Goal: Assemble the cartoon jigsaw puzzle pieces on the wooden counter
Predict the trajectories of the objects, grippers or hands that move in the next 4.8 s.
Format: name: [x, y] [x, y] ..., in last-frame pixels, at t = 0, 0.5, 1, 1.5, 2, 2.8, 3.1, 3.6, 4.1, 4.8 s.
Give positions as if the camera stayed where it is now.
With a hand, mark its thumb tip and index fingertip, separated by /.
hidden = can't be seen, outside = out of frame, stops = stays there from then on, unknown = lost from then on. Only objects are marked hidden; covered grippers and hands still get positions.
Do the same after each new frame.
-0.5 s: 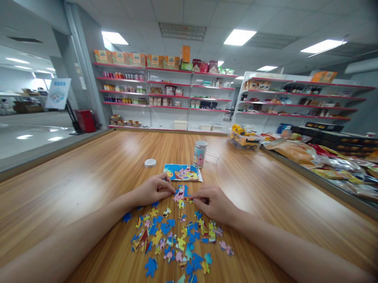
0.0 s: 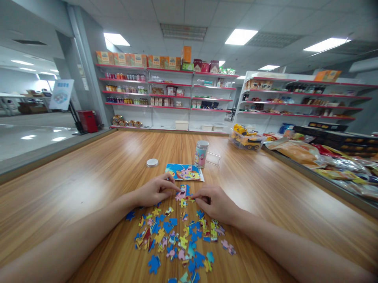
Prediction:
left hand: [173, 193]/[181, 192] [172, 210]/[171, 207] [163, 211]/[169, 208] [167, 216]/[171, 212] [166, 216]/[168, 212] [166, 217]/[168, 213] [166, 217]/[167, 212] [167, 216]/[168, 212] [166, 217]/[168, 213] [176, 224]/[181, 218]
right hand: [199, 200]/[192, 201] [200, 199]/[193, 200] [200, 199]/[192, 199] [199, 219]/[191, 223] [200, 220]/[191, 225] [202, 220]/[192, 224] [201, 219]/[193, 224] [201, 216]/[194, 221] [202, 206]/[198, 212] [205, 214]/[194, 215]

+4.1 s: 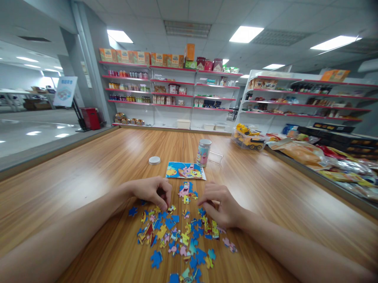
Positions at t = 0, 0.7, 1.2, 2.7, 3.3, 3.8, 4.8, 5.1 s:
left hand: [168, 214]/[170, 210] [178, 221]/[182, 216] [179, 218]/[184, 217] [176, 219]/[176, 215] [180, 206]/[184, 203] [181, 197]/[189, 193] [181, 198]/[188, 200] [180, 198]/[187, 200]
right hand: [204, 205]/[200, 210] [206, 212]/[196, 213] [205, 209]/[196, 214] [203, 213]/[192, 215] [205, 211]/[198, 218] [201, 199]/[190, 195] [232, 245]/[236, 219] [244, 247]/[243, 222]

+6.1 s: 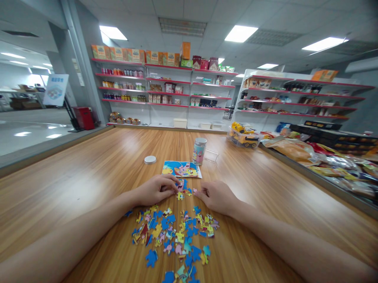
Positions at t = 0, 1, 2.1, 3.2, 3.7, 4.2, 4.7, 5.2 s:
pink puzzle piece: [196, 191] [193, 194] [203, 207] hidden hidden hidden hidden hidden
left hand: [176, 192]/[181, 195] [173, 195]/[183, 194] [175, 194]/[185, 194] [175, 194]/[185, 193] [175, 195]/[185, 194] [174, 195]/[184, 194] [175, 196]/[177, 196] [173, 189]/[159, 194]
right hand: [196, 190]/[204, 196] [195, 199]/[194, 195] [205, 214]/[200, 213] [200, 220]/[201, 213] [194, 208]/[197, 203] [195, 209]/[200, 203] [200, 207]/[215, 199] [216, 218]/[220, 207]

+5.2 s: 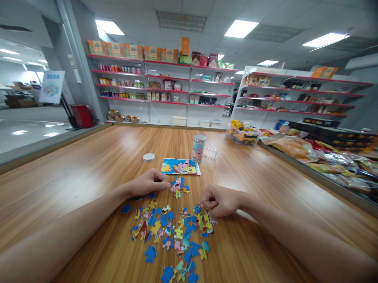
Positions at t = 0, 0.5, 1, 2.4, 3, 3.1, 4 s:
left hand: [172, 187]/[158, 191] [172, 185]/[167, 188] [172, 196]/[168, 195] [173, 196]/[171, 197] [174, 196]/[174, 196] [174, 196]/[175, 195] [166, 199]/[169, 196]
right hand: [215, 214]/[219, 203] [201, 214]/[213, 202] [199, 202]/[210, 203] [203, 225]/[194, 223] [204, 230]/[195, 230] [206, 232]/[196, 230] [204, 229]/[202, 228]

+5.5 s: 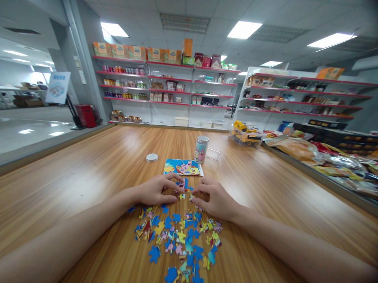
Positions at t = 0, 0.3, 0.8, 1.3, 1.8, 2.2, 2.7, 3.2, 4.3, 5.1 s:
left hand: [177, 202]/[187, 194] [176, 198]/[183, 198] [177, 202]/[188, 197] [176, 206]/[188, 200] [178, 204]/[192, 199] [179, 204]/[191, 200] [179, 204]/[192, 200] [179, 204]/[191, 199] [177, 200]/[173, 200] [179, 186]/[173, 193]
right hand: [193, 200]/[192, 197] [195, 200]/[195, 197] [197, 200]/[195, 197] [194, 199]/[191, 195] [196, 199]/[191, 198] [196, 199]/[198, 205] [197, 202]/[201, 208] [200, 196]/[199, 202] [200, 210]/[196, 214] [204, 188]/[195, 189]

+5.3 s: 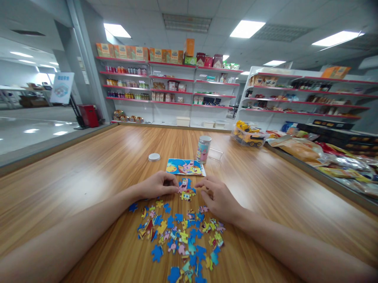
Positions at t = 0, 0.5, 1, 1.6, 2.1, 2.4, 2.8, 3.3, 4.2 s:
left hand: [181, 192]/[178, 194] [179, 193]/[182, 195] [180, 195]/[182, 194] [180, 195]/[186, 195] [180, 194]/[182, 197] [179, 195]/[180, 197] [178, 187]/[177, 190] [172, 168]/[168, 181] [179, 189]/[184, 187]
right hand: [204, 193]/[195, 191] [202, 195]/[192, 194] [200, 197]/[190, 193] [198, 199]/[188, 196] stops

